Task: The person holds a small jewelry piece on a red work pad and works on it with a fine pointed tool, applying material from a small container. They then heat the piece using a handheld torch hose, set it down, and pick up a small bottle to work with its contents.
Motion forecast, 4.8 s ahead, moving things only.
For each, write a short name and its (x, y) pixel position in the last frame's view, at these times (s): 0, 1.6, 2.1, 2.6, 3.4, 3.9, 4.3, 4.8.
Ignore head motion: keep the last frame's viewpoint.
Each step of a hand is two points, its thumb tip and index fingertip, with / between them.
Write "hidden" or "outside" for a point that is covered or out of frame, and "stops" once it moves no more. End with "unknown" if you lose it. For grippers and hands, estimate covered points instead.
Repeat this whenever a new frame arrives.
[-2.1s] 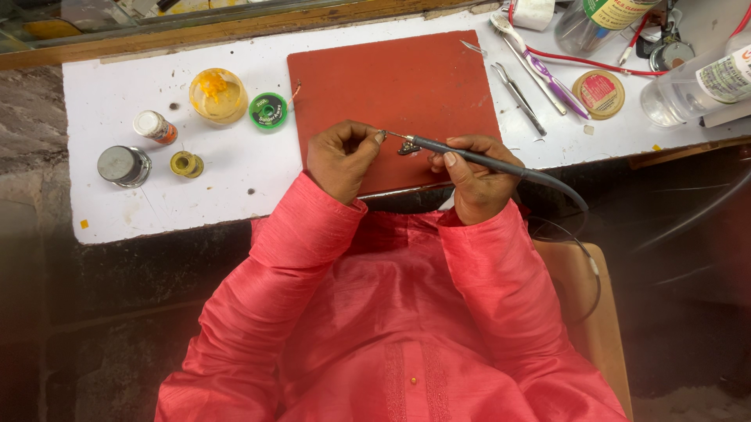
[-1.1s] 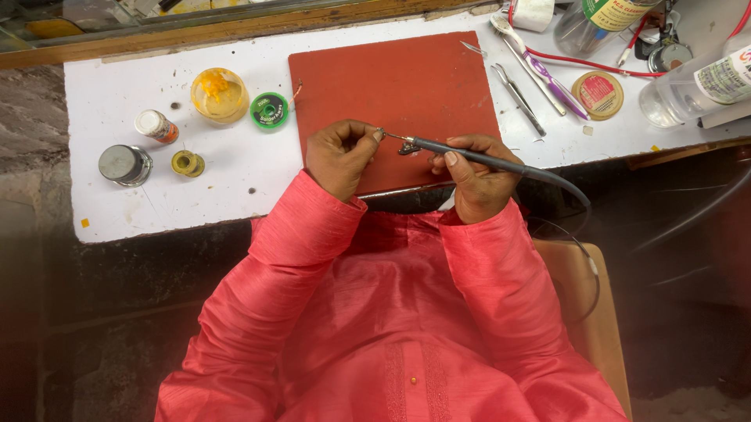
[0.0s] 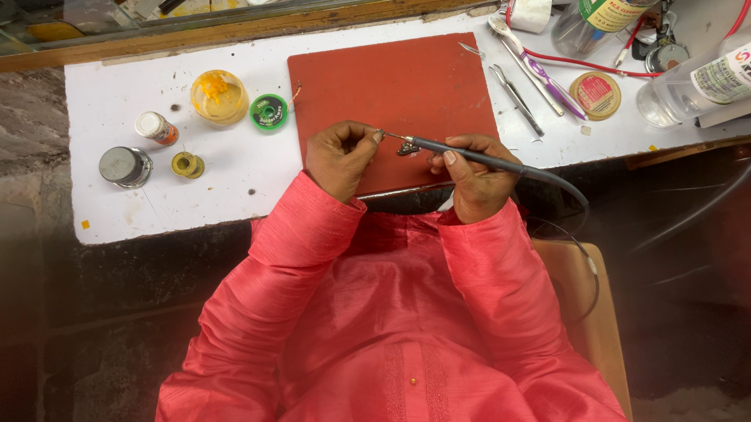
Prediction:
soldering iron with grey handle: (458, 152) outside hidden hidden outside outside outside hidden
tiny silver metal piece: (383, 134) (371, 135) (370, 137) (389, 171) (349, 143) (325, 149) (322, 153) (344, 157)
left hand: (377, 134)/(379, 138) (365, 135)/(367, 136) (363, 136)/(363, 137) (380, 172)/(381, 172) (342, 144)/(341, 144) (316, 147)/(316, 149) (314, 153)/(313, 151) (333, 159)/(335, 157)
right hand: (449, 151)/(454, 140) outside unknown

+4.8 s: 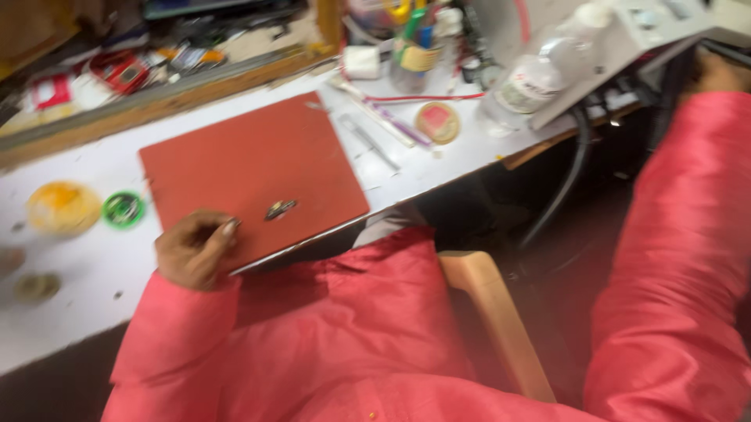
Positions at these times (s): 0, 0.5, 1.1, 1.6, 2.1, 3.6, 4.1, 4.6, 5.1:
tiny silver metal piece: (237, 222) (261, 221) (292, 266) (338, 209) (332, 218) (311, 185) stops
thin metal blade: (317, 105) (317, 105) (317, 105) (317, 105) (317, 105) (317, 105) (320, 99) (349, 146) (378, 195)
left hand: (226, 226)/(228, 223) (264, 219)/(268, 218) (311, 255)/(322, 257) (293, 207)/(289, 195) (291, 213)/(289, 202) (278, 203)/(276, 195) (277, 198)/(272, 192) (72, 201)/(2, 174) outside

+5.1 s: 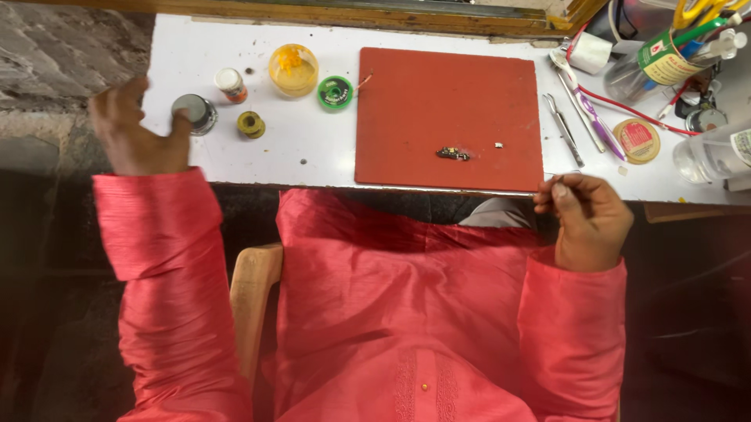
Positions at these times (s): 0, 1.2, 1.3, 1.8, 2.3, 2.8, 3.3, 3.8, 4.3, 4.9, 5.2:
thin metal blade: (543, 184) (440, 205) (442, 206) hidden hidden hidden hidden hidden (486, 175) (437, 153) (436, 153)
small bottle with orange label: (233, 89) (424, 251) (430, 246) (433, 247) (439, 237) (422, 248) (428, 243) (440, 210) (415, 154) stops
white bottle cap: (228, 80) (427, 255) (427, 251) (421, 247) (426, 235) (411, 248) (406, 243) (391, 218) hidden hidden hidden
left hand: (185, 116)/(152, 83) (429, 258)/(425, 233) (432, 263)/(424, 230) (418, 227)/(421, 247) (417, 227)/(426, 220) (408, 211)/(421, 243) (402, 210)/(414, 229) (436, 246)/(417, 197) (420, 171)/(411, 134) (413, 172)/(417, 145) (415, 173)/(418, 145)
right hand: (561, 184)/(563, 178) (441, 211)/(442, 205) (444, 214)/(446, 207) (439, 237)/(451, 229) (445, 228)/(456, 222) (427, 238)/(438, 233) (438, 231)/(447, 226) (458, 184)/(452, 179) (489, 179)/(497, 172) (451, 157)/(449, 152) (450, 158)/(444, 151)

